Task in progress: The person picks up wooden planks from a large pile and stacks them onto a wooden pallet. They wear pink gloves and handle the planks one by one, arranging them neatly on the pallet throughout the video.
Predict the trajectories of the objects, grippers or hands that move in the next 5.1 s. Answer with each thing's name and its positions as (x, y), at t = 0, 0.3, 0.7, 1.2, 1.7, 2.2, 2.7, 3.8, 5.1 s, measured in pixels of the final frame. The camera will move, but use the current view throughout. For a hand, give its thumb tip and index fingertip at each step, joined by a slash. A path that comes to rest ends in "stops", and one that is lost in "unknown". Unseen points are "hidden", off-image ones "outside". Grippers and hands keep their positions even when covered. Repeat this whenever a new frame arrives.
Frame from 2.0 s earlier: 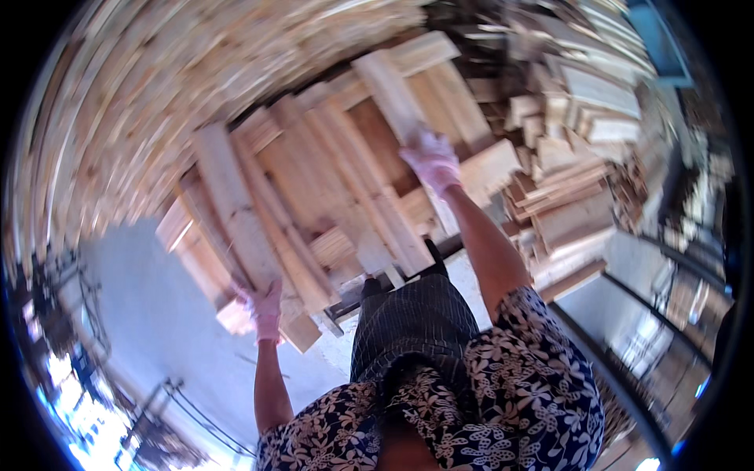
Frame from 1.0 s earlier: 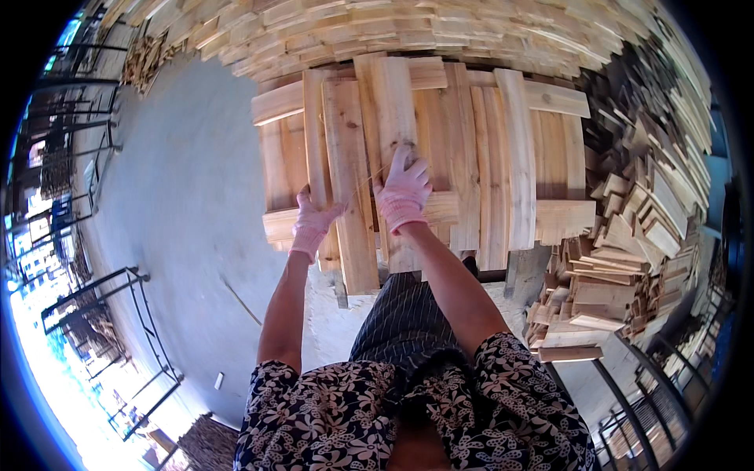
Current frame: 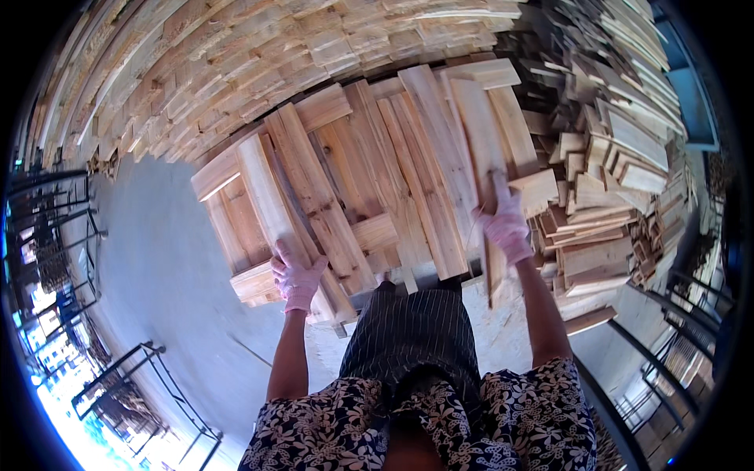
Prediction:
knotty pale wooden plank: (487, 171) (477, 140) (475, 146) stops
tan knotted wooden planks: (318, 197) (318, 197) (318, 197) (305, 219) (364, 206) (507, 129) (524, 139) (495, 138) (518, 143)
bunch of light wooden planks: (283, 221) (286, 221) (260, 239) (257, 226) (251, 226) (281, 213) (508, 130) (501, 138) (530, 128)
left hand: (317, 260)/(272, 241) (328, 253)/(283, 241) (290, 260)/(252, 248) (280, 240)/(247, 235) (270, 227)/(237, 219) (309, 219)/(264, 206) (526, 140)/(484, 116) (485, 155)/(478, 127) (612, 210)/(603, 180)
right hand: (474, 211)/(493, 171) (474, 156)/(482, 136) (384, 188)/(387, 160) (295, 239)/(304, 198) (358, 233)/(370, 183) (499, 145)/(506, 112) (505, 108)/(506, 91) (490, 105)/(513, 92) (627, 198)/(632, 205)

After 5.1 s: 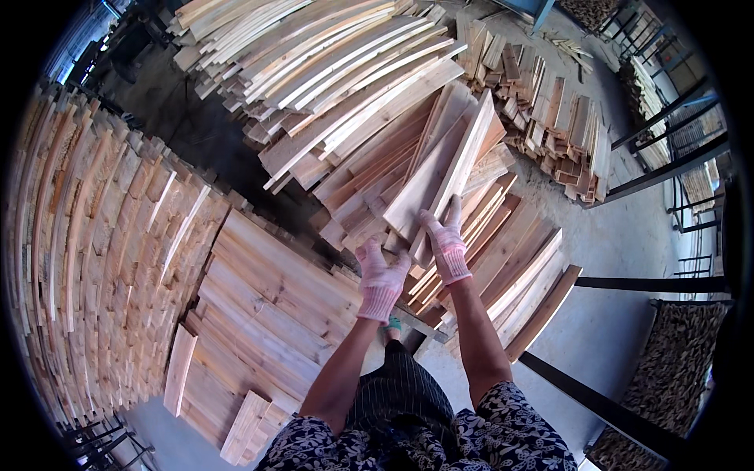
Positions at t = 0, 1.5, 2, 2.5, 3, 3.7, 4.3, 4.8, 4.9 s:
short whitish wooden plank: (462, 165) (260, 366) (241, 380) (286, 319) (246, 313) (232, 289) (228, 288) stops
long tan wooden plank: hidden (245, 373) (212, 420) (212, 428) stops
pinkish wooden plank: hidden (273, 370) (198, 386) (222, 383) (228, 381) (311, 435) (363, 372) (379, 374) (365, 360)
short pinkish knotted plank: hidden (279, 366) (222, 408) (244, 407) (233, 377) (309, 426) (358, 368) (375, 369) (361, 355)
left hand: (410, 253)/(377, 237) (289, 404)/(277, 377) (246, 416)/(223, 419) (260, 406)/(240, 410) (246, 375)/(224, 386) (302, 437)/(305, 427) (346, 382)/(352, 369) (367, 375)/(369, 367) (367, 362)/(363, 359)
right hand: (427, 215)/(459, 199) (304, 428)/(308, 384) (303, 406)/(286, 372) (311, 331)/(304, 301) (272, 308)/(245, 307) (247, 289)/(228, 302) (249, 288)/(228, 297) stops

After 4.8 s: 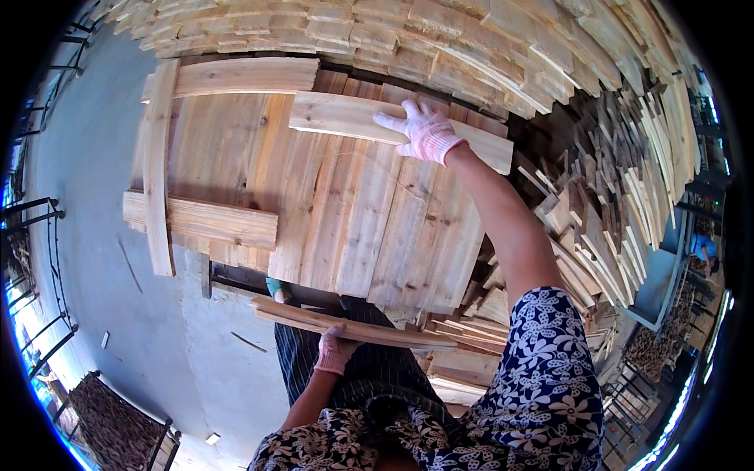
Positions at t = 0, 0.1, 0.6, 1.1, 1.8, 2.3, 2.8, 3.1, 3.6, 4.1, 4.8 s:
long tan wooden plank: (157, 165) (157, 165) (157, 165) (157, 165) (157, 165) (157, 165) (157, 165) (157, 165) (160, 161) (163, 155) (375, 274)
pinkish wooden plank: (353, 332) (359, 309) (350, 319) (355, 326) (392, 259) (387, 262) (388, 269) (381, 264) (370, 267) (385, 264) (385, 264)
short pinkish knotted plank: (356, 325) (362, 302) (351, 314) (357, 318) (390, 254) (392, 258) (386, 264) (381, 259) (375, 263) (371, 343) hidden
left hand: (349, 323)/(349, 311) (361, 315)/(355, 303) (347, 304)/(351, 299) (369, 334)/(369, 319) (339, 252)/(353, 222) (277, 261)/(288, 214) (253, 224)/(273, 186) (259, 221)/(285, 189) (198, 185)/(178, 155) (181, 190)/(157, 157) (355, 290)/(382, 250)
right hand: (403, 148)/(378, 118) (402, 148)/(380, 114) (410, 227)/(399, 197) (392, 361)/(379, 313) (425, 279)/(408, 252) (353, 278)/(342, 240) (359, 281)/(337, 253) (340, 280)/(323, 246) (318, 272)/(305, 247) (325, 333)/(307, 318) (322, 320)/(318, 304)

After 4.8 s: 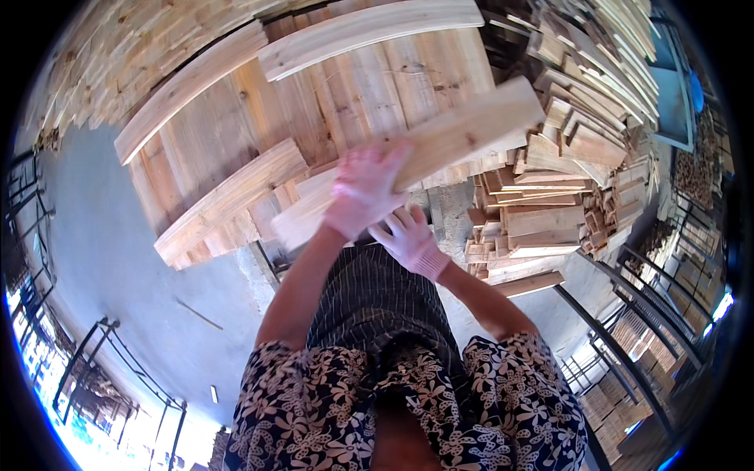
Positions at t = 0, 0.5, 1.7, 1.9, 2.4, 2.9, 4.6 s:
long tan wooden plank: (412, 159) (409, 164) (410, 164) (406, 167) (397, 160) (401, 155) (401, 155)
short pinkish knotted plank: hidden hidden (461, 254) (445, 248) (419, 246) (217, 201) (147, 195)
left hand: (403, 193)/(407, 142) (423, 163)/(432, 139) (408, 192)/(416, 152) (402, 187)/(412, 150) (397, 162)/(395, 131) (200, 235)/(186, 203) (256, 192)/(245, 169)
right hand: (388, 240)/(376, 227) (456, 243)/(452, 224) (451, 270)/(438, 245) (452, 269)/(443, 234) (446, 268)/(434, 228) (210, 188)/(222, 154) (558, 409)/(556, 428)

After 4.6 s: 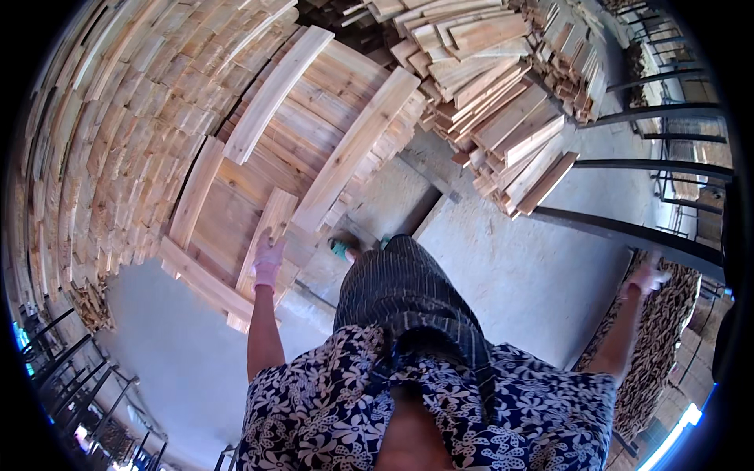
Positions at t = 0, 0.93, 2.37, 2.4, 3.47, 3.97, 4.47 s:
left hand: (284, 241)/(269, 232) (344, 205)/(334, 199) unknown
right hand: (652, 250)/(666, 271) (689, 243)/(689, 278) (672, 299)/(675, 290) (671, 299)/(672, 291) (485, 13)/(480, 18) unknown

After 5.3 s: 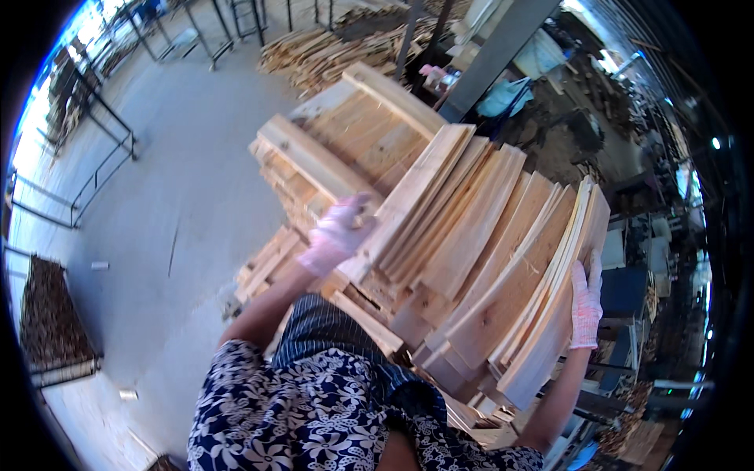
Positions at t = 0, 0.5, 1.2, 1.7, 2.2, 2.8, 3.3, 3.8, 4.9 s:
long cream knotted plank: (408, 200) (421, 202) (322, 128) (329, 126) (328, 114) (322, 121) (349, 86) (324, 110) (317, 123)
long light wooden plank: hidden (438, 208) (438, 208) (381, 167) (370, 153) (341, 134) stops
pale wooden board: hidden hidden (437, 187) (437, 187) (437, 187) (437, 187) (437, 187) (437, 187) (408, 180)
left hand: (374, 220)/(367, 197) (445, 204)/(431, 176) (340, 134)/(335, 107) (344, 129)/(342, 101) (351, 116)/(338, 99) (342, 117)/(335, 101) (344, 108)/(334, 92) (344, 109)/(333, 95) (339, 103)/(325, 99)
right hand: (577, 266)/(595, 250) (565, 291)/(602, 280) (551, 250)/(593, 229) (364, 142)/(403, 137) (359, 137)/(390, 131) (357, 100)/(364, 102) (356, 118)/(359, 119) (246, 103)/(252, 96) (395, 176)/(434, 168)

